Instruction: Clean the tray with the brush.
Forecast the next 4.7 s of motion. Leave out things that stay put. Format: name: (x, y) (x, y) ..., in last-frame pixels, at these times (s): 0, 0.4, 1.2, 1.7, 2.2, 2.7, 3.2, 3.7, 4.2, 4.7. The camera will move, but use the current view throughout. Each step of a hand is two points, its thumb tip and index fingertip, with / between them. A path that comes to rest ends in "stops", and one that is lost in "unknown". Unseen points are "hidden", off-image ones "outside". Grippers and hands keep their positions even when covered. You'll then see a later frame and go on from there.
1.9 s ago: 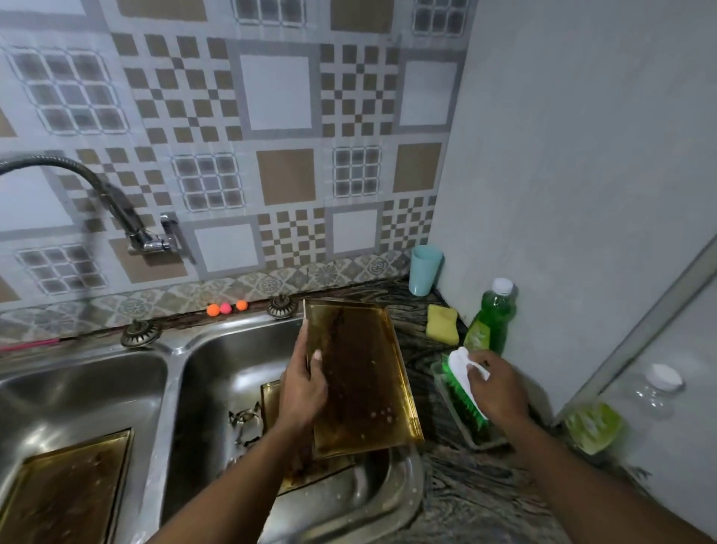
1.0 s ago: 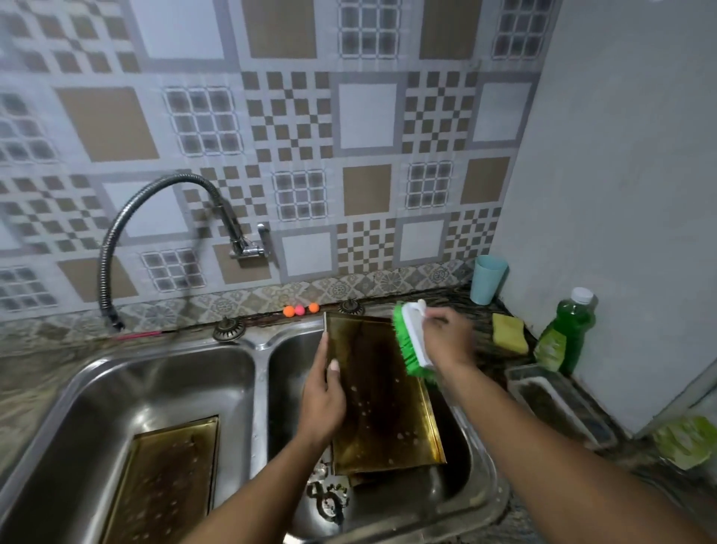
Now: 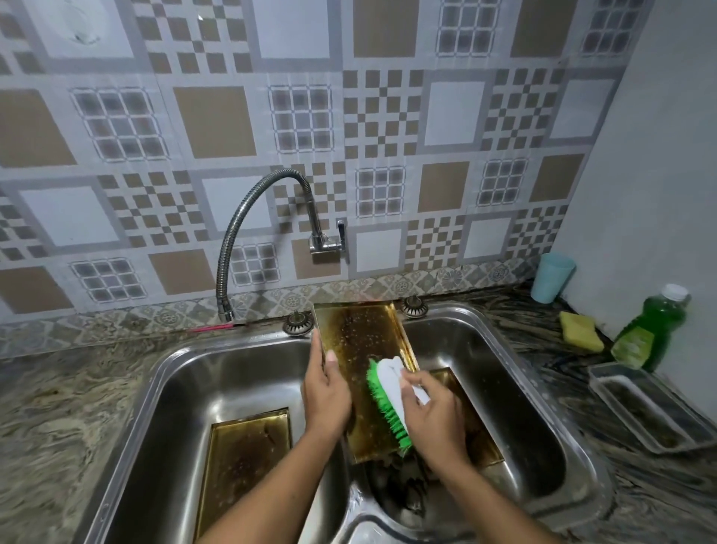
white scrub brush with green bristles: (391, 402) (384, 403) (463, 387) (505, 378) (632, 385) (632, 396) (583, 360) (437, 342) (405, 392) (435, 421)
stained golden baking tray: (365, 376) (385, 362) (495, 379) (507, 391) (547, 399) (546, 405) (530, 401) (478, 415) (405, 394) (420, 377)
left hand: (331, 352)/(315, 326) (340, 347)/(325, 323) (423, 362)/(406, 355) (471, 361)/(429, 339) (497, 365)/(478, 330) (494, 369)/(477, 334) (478, 360)/(464, 328) (418, 355)/(407, 325) (367, 349)/(353, 326) (373, 346)/(356, 327)
right hand: (402, 385)/(395, 381) (403, 392)/(396, 388) (512, 353)/(501, 362) (496, 404)/(490, 392) (639, 374)/(633, 362) (641, 396)/(636, 384) (600, 345)/(593, 337) (453, 327)/(444, 322) (425, 375)/(419, 368) (452, 407)/(446, 400)

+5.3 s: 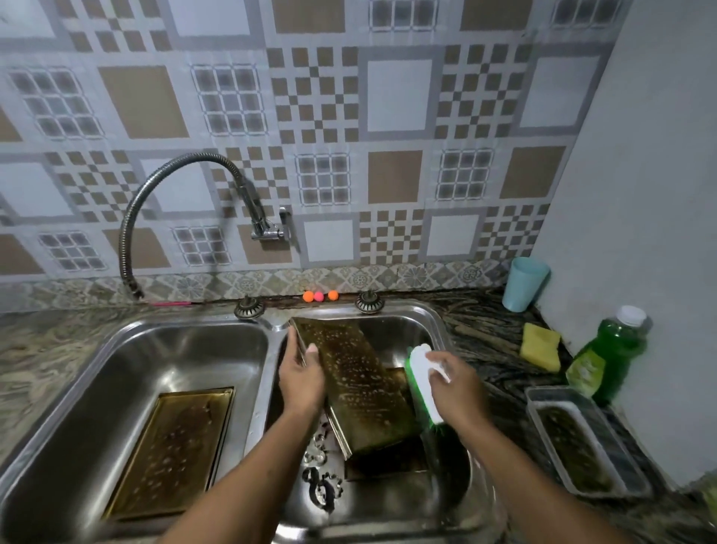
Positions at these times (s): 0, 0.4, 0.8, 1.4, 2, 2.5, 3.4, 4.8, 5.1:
white scrub brush with green bristles: (425, 385) (361, 360) (356, 333) (212, 382) (210, 422) (294, 378) (415, 434) (431, 392) (508, 399)
stained golden baking tray: (358, 387) (333, 364) (321, 356) (174, 386) (170, 447) stops
stained golden baking tray: (392, 454) (392, 454) (392, 454) (392, 454) (392, 454) (392, 454) (377, 417) (344, 363) (382, 368)
left hand: (313, 346)/(292, 323) (317, 338)/(291, 314) (295, 331)/(282, 308) (106, 403)/(118, 377) (119, 457)/(129, 429) (220, 376)/(230, 366) (365, 449)/(357, 444) (329, 373)/(329, 332) (359, 368)/(359, 326)
right hand: (429, 373)/(420, 361) (340, 405)/(347, 362) (346, 374)/(343, 345) (208, 391)/(208, 380) (215, 418)/(211, 410) (303, 379)/(294, 370) (423, 431)/(415, 423) (443, 390)/(437, 378) (523, 387)/(523, 372)

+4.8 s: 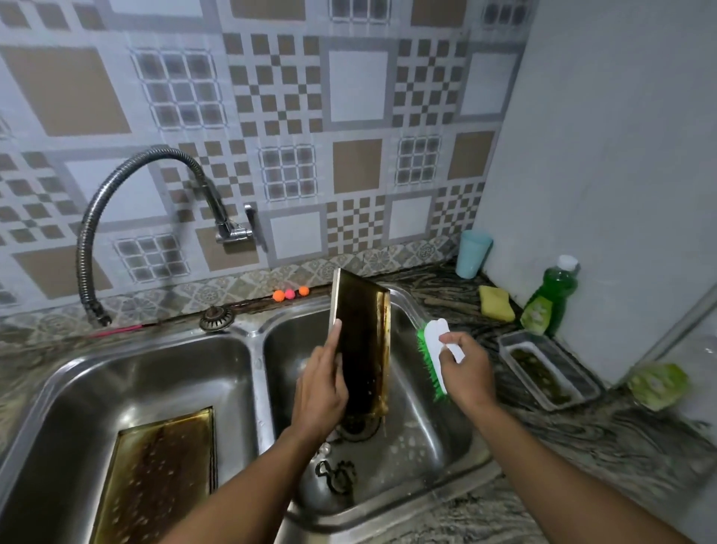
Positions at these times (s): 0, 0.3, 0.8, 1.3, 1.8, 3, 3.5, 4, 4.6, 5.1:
white scrub brush with green bristles: (436, 356) (496, 347) (535, 365) (530, 357) (384, 309) (279, 377) (388, 341) (443, 393) (433, 362) (535, 366)
stained golden baking tray: (361, 345) (395, 342) (423, 334) (421, 329) (366, 342) (276, 336) (315, 342) (386, 348) (411, 373) (428, 386)
left hand: (342, 359)/(337, 319) (370, 348)/(365, 309) (395, 338)/(385, 308) (390, 333)/(380, 300) (333, 338)/(325, 304) (243, 351)/(232, 321) (271, 351)/(258, 321) (344, 356)/(332, 338) (388, 351)/(358, 320) (403, 353)/(388, 325)
right hand: (446, 351)/(439, 342) (506, 334)/(503, 322) (541, 356)/(536, 345) (539, 344)/(533, 337) (398, 292)/(394, 283) (295, 367)/(285, 361) (406, 330)/(404, 321) (425, 337)/(414, 344) (431, 371)/(428, 357) (542, 357)/(538, 348)

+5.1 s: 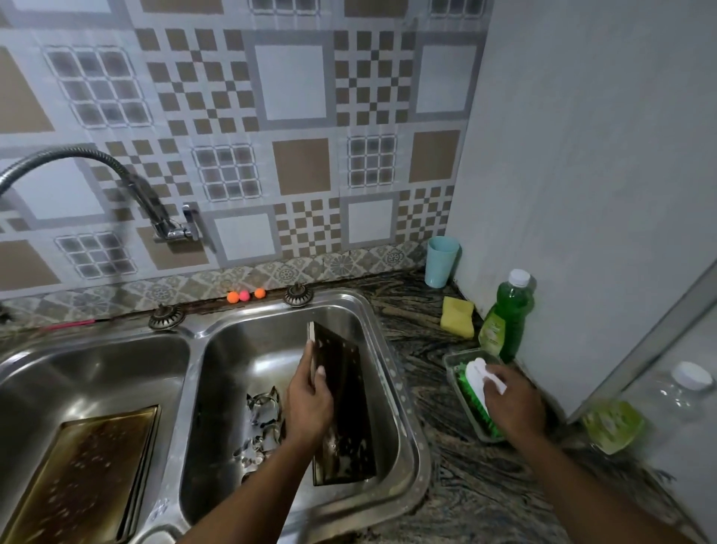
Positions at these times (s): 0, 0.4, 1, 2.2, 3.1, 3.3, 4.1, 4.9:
white scrub brush with green bristles: (478, 390) (466, 356) (256, 333) (264, 414) (294, 354) (285, 346) (125, 396) (125, 427)
stained golden baking tray: (341, 406) (317, 402) (261, 412) (251, 374) (266, 355) (250, 338) (94, 396) (81, 482)
left hand: (320, 368)/(310, 336) (292, 362)/(286, 333) (215, 356)/(213, 327) (209, 350)/(202, 331) (252, 337)/(234, 321) (250, 327)/(229, 305) (12, 432)/(36, 404) (47, 493)/(43, 461)
right hand: (485, 381)/(485, 371) (477, 347)/(479, 339) (273, 317)/(265, 315) (279, 401)/(272, 391) (268, 415)/(275, 370) (266, 397)/(258, 353) (113, 413)/(112, 395) (145, 419)/(130, 414)

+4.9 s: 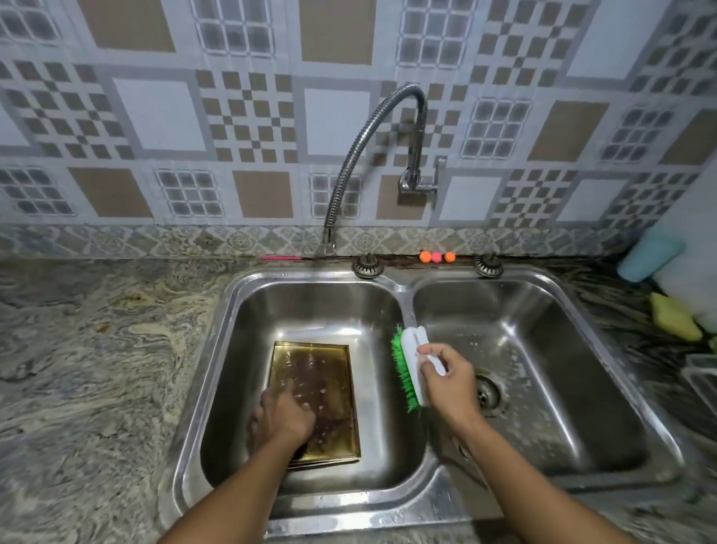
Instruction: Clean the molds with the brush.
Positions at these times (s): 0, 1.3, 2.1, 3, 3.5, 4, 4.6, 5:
white scrub brush with green bristles: (410, 366) (549, 402) (714, 373) outside (609, 346) (572, 353) (604, 353) (615, 349)
flower-shaped metal mold: hidden hidden (581, 375) (639, 361) (555, 342) (513, 315) (562, 337) (587, 328)
left hand: (307, 406)/(292, 377) (494, 437)/(480, 424) (607, 398)/(592, 368) (658, 379)/(637, 347) (566, 363)/(557, 339) (523, 338)/(509, 311) (567, 343)/(557, 325) (605, 344)/(585, 321)
right hand: (426, 362)/(418, 355) (555, 391)/(550, 384) outside outside (608, 328)/(609, 324) (569, 328)/(576, 329) (603, 332)/(610, 332) (623, 334)/(623, 330)

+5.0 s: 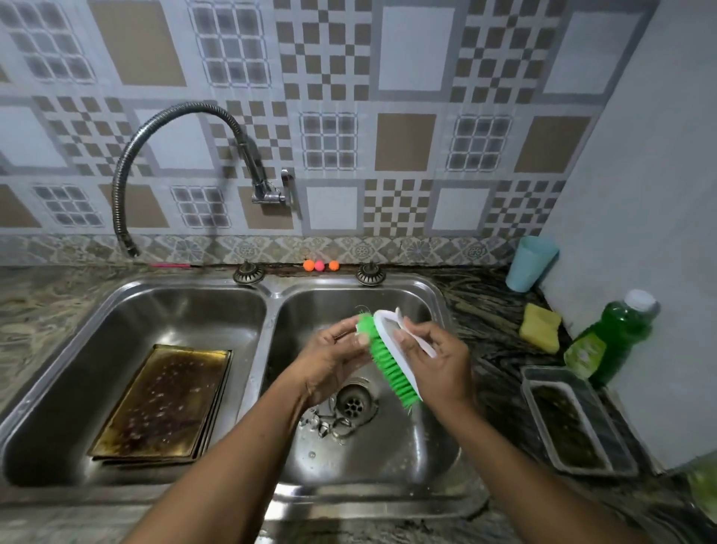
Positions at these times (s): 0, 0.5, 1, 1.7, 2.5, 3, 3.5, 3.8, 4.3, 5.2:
white scrub brush with green bristles: (391, 354) (358, 356) (280, 366) (214, 378) (382, 390) (403, 408) (472, 363) (569, 404) (562, 414) (334, 350)
flower-shaped metal mold: (361, 332) (325, 337) (227, 351) (158, 427) (166, 426) stops
small metal cookie-cutter mold: hidden hidden hidden hidden hidden hidden (392, 389) (447, 384) (435, 377) (301, 355)
left hand: (370, 348)/(376, 326) (330, 349)/(338, 328) (218, 357)/(236, 336) (158, 448)/(172, 412) (337, 424)/(335, 405) (338, 438)/(341, 428) (385, 415)/(393, 391) (453, 408)/(458, 375) (443, 400)/(448, 373) (308, 379)/(317, 353)
right hand: (400, 339)/(403, 335) (370, 339)/(372, 331) (284, 346)/(292, 343) (211, 362)/(225, 354) (383, 372)/(387, 369) (400, 387)/(406, 385) (473, 339)/(478, 339) (573, 377)/(579, 375) (567, 386)/(574, 386) (331, 341)/(347, 332)

